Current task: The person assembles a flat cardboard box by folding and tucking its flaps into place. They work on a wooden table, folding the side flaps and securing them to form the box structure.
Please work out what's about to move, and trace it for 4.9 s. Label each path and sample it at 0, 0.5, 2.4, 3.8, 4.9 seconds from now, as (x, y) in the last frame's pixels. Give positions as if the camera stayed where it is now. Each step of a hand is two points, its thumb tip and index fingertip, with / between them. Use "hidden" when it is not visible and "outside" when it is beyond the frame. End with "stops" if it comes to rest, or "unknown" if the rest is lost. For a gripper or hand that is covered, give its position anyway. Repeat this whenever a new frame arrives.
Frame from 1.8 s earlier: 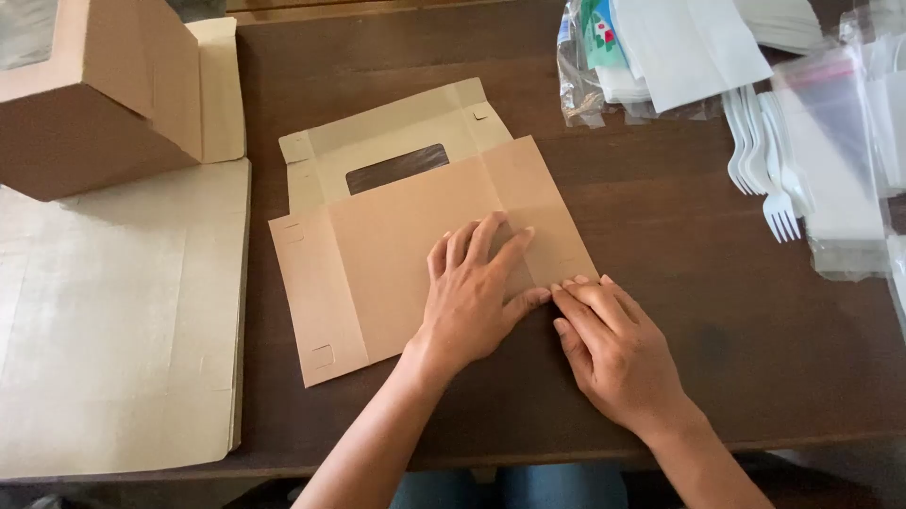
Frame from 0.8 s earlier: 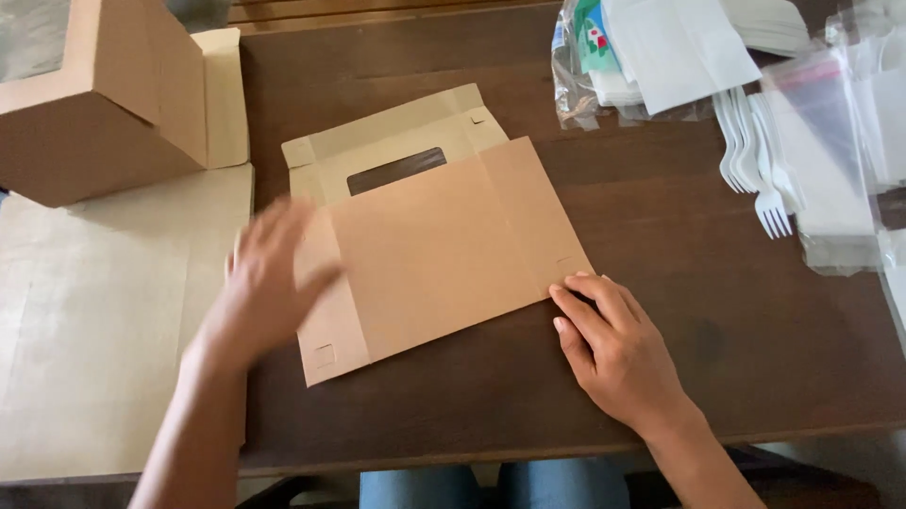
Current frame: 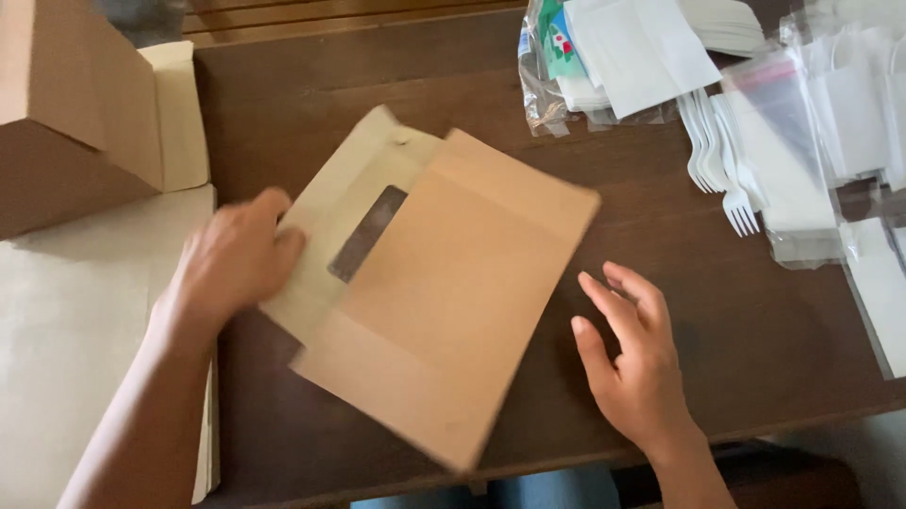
flat brown cardboard box with window: (429, 280) (382, 329) (383, 252) (384, 215) (374, 223)
left hand: (287, 235)/(271, 236) (312, 434)/(305, 396) (407, 492)/(395, 462) (401, 367)/(386, 359) (369, 371)/(396, 363)
right hand: (583, 323)/(585, 282) (493, 429)/(496, 329) (418, 39)/(431, 28) (513, 322)/(519, 299) (376, 431)/(364, 407)

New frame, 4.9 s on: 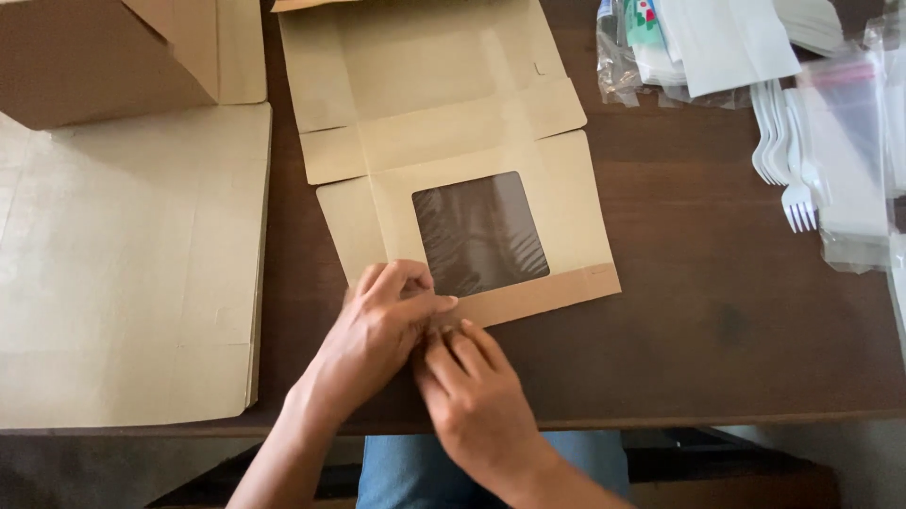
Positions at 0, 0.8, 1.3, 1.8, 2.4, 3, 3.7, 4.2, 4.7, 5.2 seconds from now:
flat brown cardboard box with window: (449, 160) (451, 162) (454, 162) (461, 164) (459, 163) (454, 162) (455, 161) (457, 160) (461, 160) (466, 176)
left hand: (422, 309)/(448, 305) (437, 315)/(427, 275) (458, 354)/(495, 307) (570, 359)/(585, 291) (474, 389)/(480, 317) (409, 372)/(419, 333) (397, 368)/(409, 322) (424, 361)/(420, 329) (422, 353)/(417, 311) (437, 379)/(419, 313)
right hand: (432, 365)/(418, 342) (552, 334)/(527, 310) (613, 322)/(583, 296) (628, 332)/(599, 291) (625, 325)/(592, 287) (557, 341)/(537, 308) (467, 361)/(443, 334) (598, 316)/(580, 291) (581, 317)/(580, 270) (566, 335)/(545, 291)

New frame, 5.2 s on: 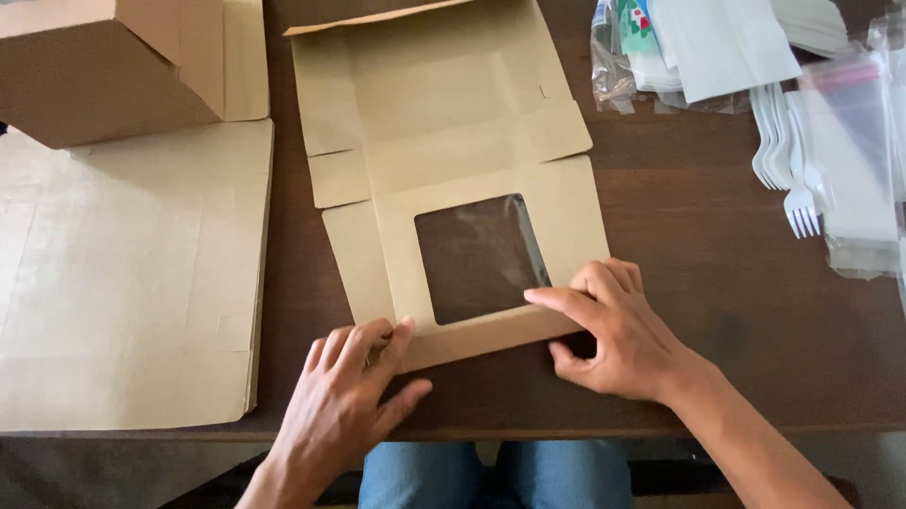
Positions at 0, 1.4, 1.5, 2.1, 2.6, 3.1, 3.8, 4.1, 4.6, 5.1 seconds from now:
flat brown cardboard box with window: (453, 187) (447, 210) (448, 215) (444, 215) stops
left hand: (426, 387)/(408, 322) (326, 153)/(294, 203) (334, 159)/(301, 204) (363, 204)/(322, 146) (442, 296)/(410, 232) (443, 296)/(397, 228) (447, 298)/(397, 234) (446, 297)/(393, 232) (448, 300)/(396, 232) (413, 283)/(393, 226)
right hand: (556, 343)/(533, 300) (536, 114)/(554, 105) (521, 115)/(554, 125) (499, 142)/(542, 122) (500, 151)/(509, 130) (447, 178)/(438, 164) (390, 197)/(392, 172) (476, 179)/(482, 143) (500, 277)/(531, 219) (386, 405)/(418, 310)

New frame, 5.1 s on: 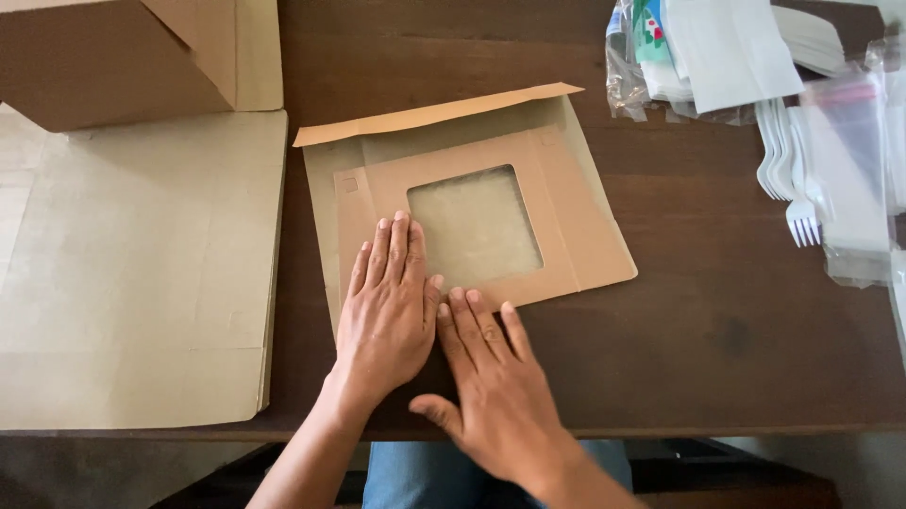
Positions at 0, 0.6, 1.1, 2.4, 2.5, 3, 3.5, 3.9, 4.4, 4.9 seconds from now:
left hand: (436, 280)/(415, 223) (472, 299)/(415, 223) (537, 288)/(491, 191) (389, 323)/(352, 263) (388, 323)/(356, 266) (369, 320)/(360, 271) (373, 321)/(370, 273) stops
right hand: (411, 402)/(441, 307) (573, 326)/(566, 281) (594, 311)/(577, 280) (578, 316)/(573, 279) (562, 319)/(560, 283) (413, 360)/(415, 324) (434, 352)/(429, 321) (561, 317)/(555, 294) (531, 319)/(527, 295) (380, 367)/(384, 334)

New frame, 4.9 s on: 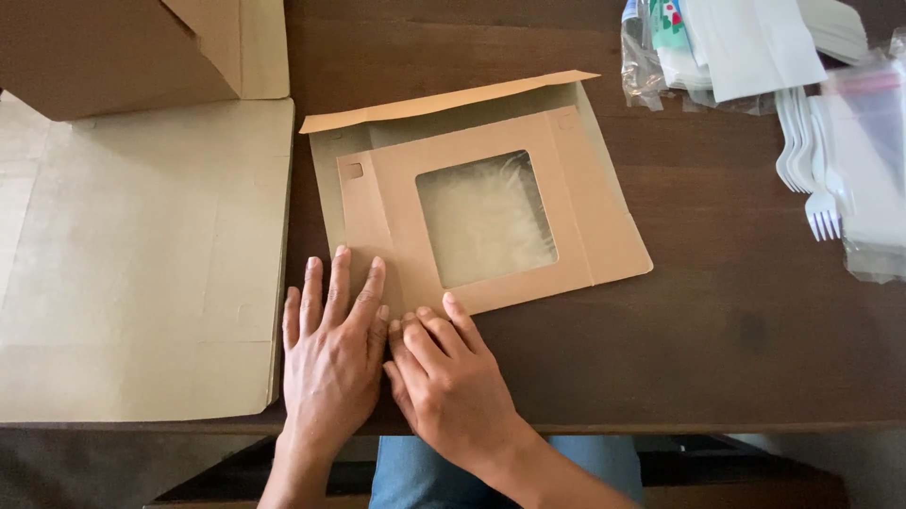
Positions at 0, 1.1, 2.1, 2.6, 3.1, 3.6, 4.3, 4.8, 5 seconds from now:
left hand: (380, 314)/(378, 266) (434, 355)/(414, 309) (619, 337)/(620, 280) (531, 355)/(527, 301) (430, 375)/(411, 319) (421, 372)/(400, 321) (397, 368)/(392, 321) (403, 368)/(403, 319) (417, 369)/(410, 320)
right hand: (390, 361)/(393, 327) (622, 300)/(610, 276) (627, 307)/(617, 264) (623, 306)/(608, 271) (606, 308)/(600, 274) (494, 338)/(496, 304) (451, 353)/(445, 315) (586, 311)/(578, 286) (624, 301)/(611, 276)

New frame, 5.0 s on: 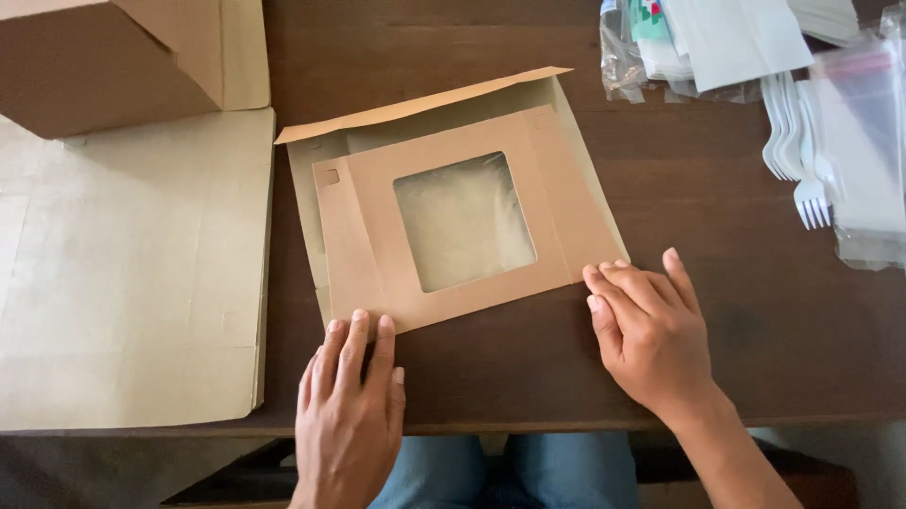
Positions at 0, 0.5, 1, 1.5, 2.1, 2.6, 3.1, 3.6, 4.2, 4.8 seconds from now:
left hand: (395, 371)/(387, 322) (497, 351)/(478, 299) (586, 325)/(580, 271) (491, 354)/(499, 295) (382, 360)/(386, 321) (372, 366)/(382, 330) (373, 359)/(380, 329) (390, 357)/(396, 324) (546, 327)/(546, 276) (510, 336)/(522, 287)
right hand: (599, 297)/(588, 272) (599, 297)/(590, 270) (602, 300)/(592, 271) (600, 303)/(584, 268) (537, 324)/(539, 286) (395, 375)/(391, 330) (483, 345)/(466, 307) (611, 300)/(593, 270) stops

